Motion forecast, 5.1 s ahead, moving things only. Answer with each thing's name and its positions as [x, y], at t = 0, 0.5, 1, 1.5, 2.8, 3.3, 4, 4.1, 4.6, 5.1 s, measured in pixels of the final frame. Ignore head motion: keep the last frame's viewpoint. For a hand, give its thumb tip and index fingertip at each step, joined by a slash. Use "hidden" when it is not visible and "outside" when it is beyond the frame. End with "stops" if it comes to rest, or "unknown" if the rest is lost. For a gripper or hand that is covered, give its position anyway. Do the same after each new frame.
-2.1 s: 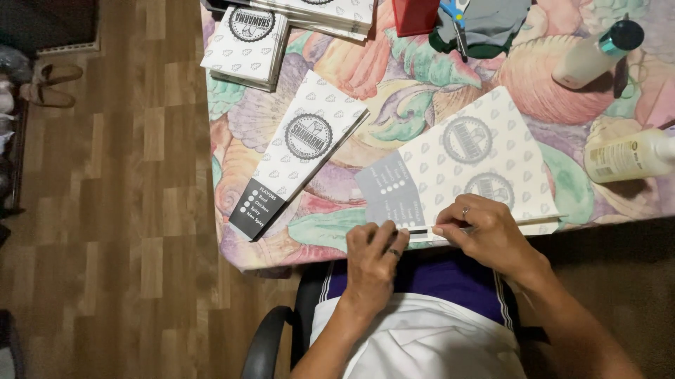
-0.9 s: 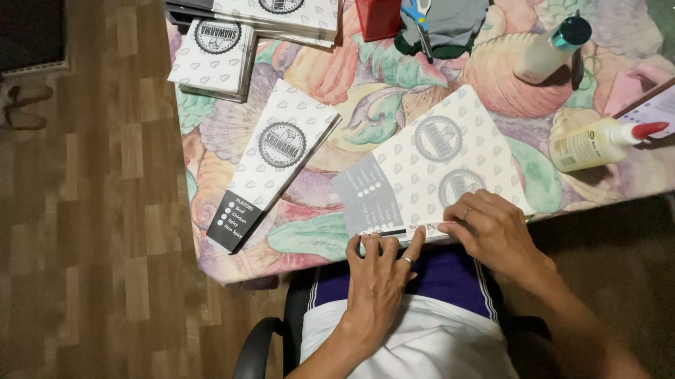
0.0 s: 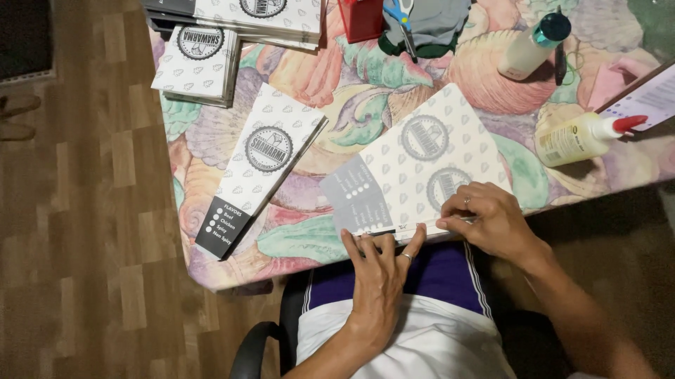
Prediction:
glue bottle with red nozzle: [580, 138] [580, 138] [580, 138] [580, 138] [580, 133] [494, 223] [547, 214] [506, 219] [477, 226] [433, 234]
left hand: [385, 253]/[425, 223] [377, 248]/[445, 218] [379, 245]/[444, 217] [384, 246]/[444, 218] [368, 247]/[441, 215] [369, 250]/[441, 217] [386, 249]/[439, 218] [394, 250]/[438, 218] [386, 251]/[409, 223] [396, 251]/[388, 222]
right hand: [436, 222]/[447, 217] [452, 217]/[462, 216] [460, 213]/[469, 213] [470, 212]/[480, 212] [538, 147]/[619, 124] [464, 220]/[495, 228] [516, 206]/[534, 207] [476, 212]/[504, 206] [448, 216]/[465, 216] [406, 223]/[417, 222]

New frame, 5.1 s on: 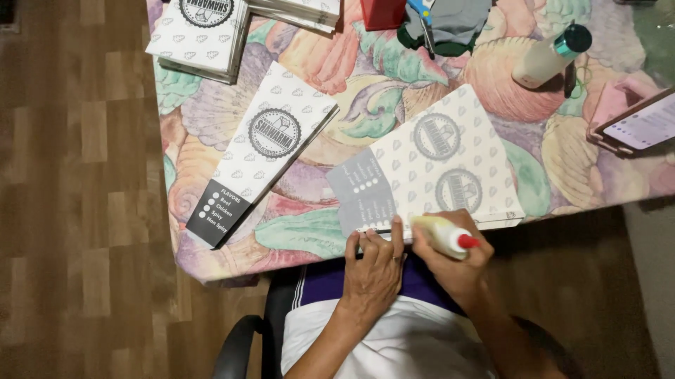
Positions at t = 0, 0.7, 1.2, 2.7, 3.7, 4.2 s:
glue bottle with red nozzle: [444, 236] [399, 239] [408, 252] [272, 216] stops
left hand: [401, 250]/[396, 220] [391, 252]/[374, 216] [407, 239]/[396, 215] [309, 206]/[243, 196] [372, 231]/[371, 242] [407, 252]/[396, 240]
right hand: [415, 223]/[427, 223] [378, 236]/[386, 222] [424, 242]/[421, 227] [426, 238]/[421, 229] [423, 229]/[420, 226] [447, 214]/[447, 206]

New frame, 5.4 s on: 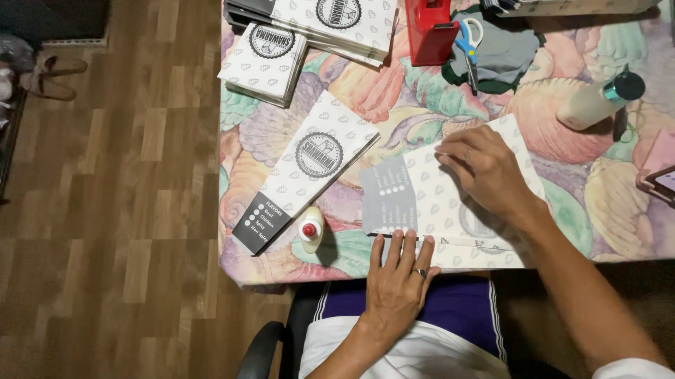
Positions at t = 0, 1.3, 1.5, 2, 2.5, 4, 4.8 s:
bunch of printed shawarma wrapper sheets: [456, 195] [461, 222] stops
left hand: [438, 266]/[430, 240] [435, 260]/[425, 246] [413, 235]/[411, 230] [410, 234]/[408, 237] [406, 237]/[406, 238] [410, 236]/[415, 233] [417, 236]/[423, 241]
right hand: [440, 156]/[440, 148] [449, 248]/[445, 240] [444, 240]/[444, 241] [481, 246]/[479, 244] [519, 250]/[513, 243] [533, 263]/[523, 250] [546, 256]/[519, 251]

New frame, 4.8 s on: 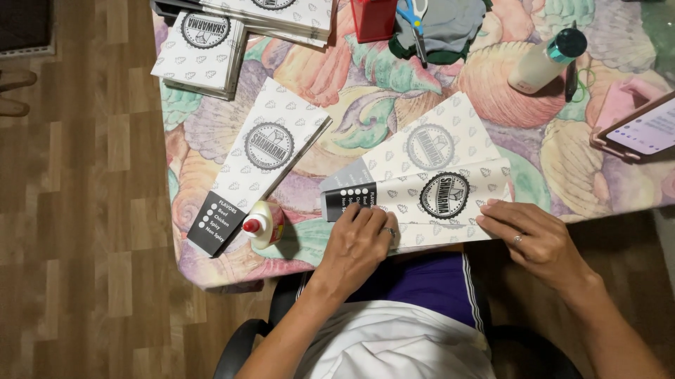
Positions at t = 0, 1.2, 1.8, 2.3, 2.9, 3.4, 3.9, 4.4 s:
frosted bottle with teal cap: [544, 62] [547, 57] [408, 177] [357, 185] [372, 176] [521, 142] [348, 183] [542, 108]
left hand: [377, 218]/[385, 223] [401, 244]/[427, 216] [405, 244]/[425, 219] [415, 252]/[431, 226] [409, 248]/[429, 222] [403, 246]/[428, 216] [406, 253]/[428, 225] [416, 228]/[423, 212]
right hand: [508, 224]/[481, 221] [516, 68]/[583, 27] [408, 207]/[405, 163] [364, 216]/[352, 172] [374, 210]/[364, 164] [507, 166]/[525, 132] [349, 215]/[339, 169] [510, 125]/[562, 96]

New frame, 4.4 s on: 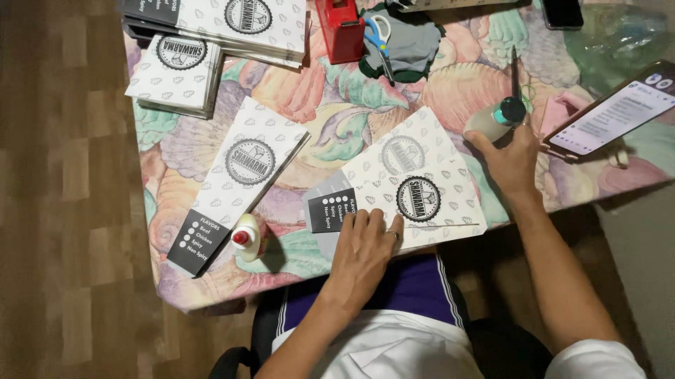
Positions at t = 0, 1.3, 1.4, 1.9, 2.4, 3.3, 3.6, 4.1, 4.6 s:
bunch of printed shawarma wrapper sheets: [395, 204] [394, 210] [395, 213] [519, 270] [483, 258] [412, 224] [406, 230] [459, 252] [480, 286]
folded shawarma wrapper: hidden hidden hidden hidden hidden hidden hidden [415, 162] [376, 136]
left hand: [394, 235]/[399, 219] [383, 209]/[376, 210] [386, 206]/[378, 206] [338, 131]/[329, 139] [354, 180]/[355, 180] [387, 217]/[381, 218] [396, 223]/[388, 223] [344, 148]/[342, 148] [338, 166]/[347, 159]
right hand: [468, 136]/[509, 110] [401, 209]/[402, 201] [403, 204]/[406, 200] [556, 326]/[534, 291] [511, 271]/[513, 264] [420, 218]/[416, 203] [412, 216]/[413, 200] [489, 295]/[472, 285] [516, 310]/[498, 281]

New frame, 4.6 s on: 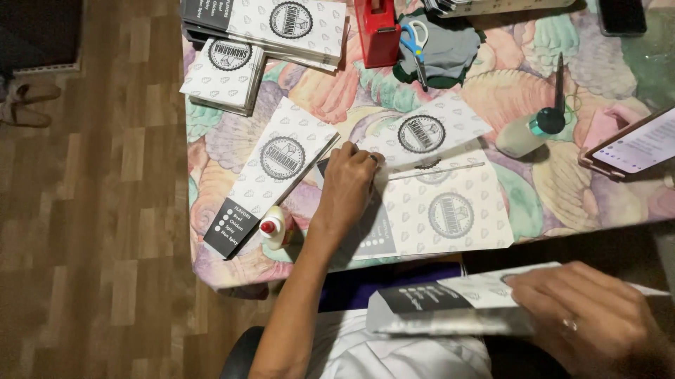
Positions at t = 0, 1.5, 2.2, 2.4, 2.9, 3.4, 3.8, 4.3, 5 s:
bunch of printed shawarma wrapper sheets: [496, 297] [463, 225] [495, 252] [468, 227] [441, 227] [439, 230] [502, 282] [472, 253] [441, 233]
folded shawarma wrapper: hidden [447, 170] [410, 144] [406, 147] [406, 147] [406, 147] hidden hidden hidden
folded shawarma wrapper: hidden hidden hidden hidden hidden hidden [420, 129] [410, 145] [410, 145]
left hand: [366, 167]/[375, 161] [399, 180]/[393, 181] [398, 168]/[395, 147] [444, 240]/[407, 232] [429, 219]/[418, 217] [433, 220]/[418, 215] [354, 118]/[365, 111] [438, 213]/[422, 209] [432, 224]/[420, 222]
right hand: [530, 324]/[516, 294] [484, 250]/[474, 250] [513, 267]/[503, 265] [471, 226]/[476, 227] [453, 213]/[456, 195] [457, 210]/[463, 203] [537, 316]/[518, 307] [482, 240]/[480, 235] [456, 216]/[458, 203]

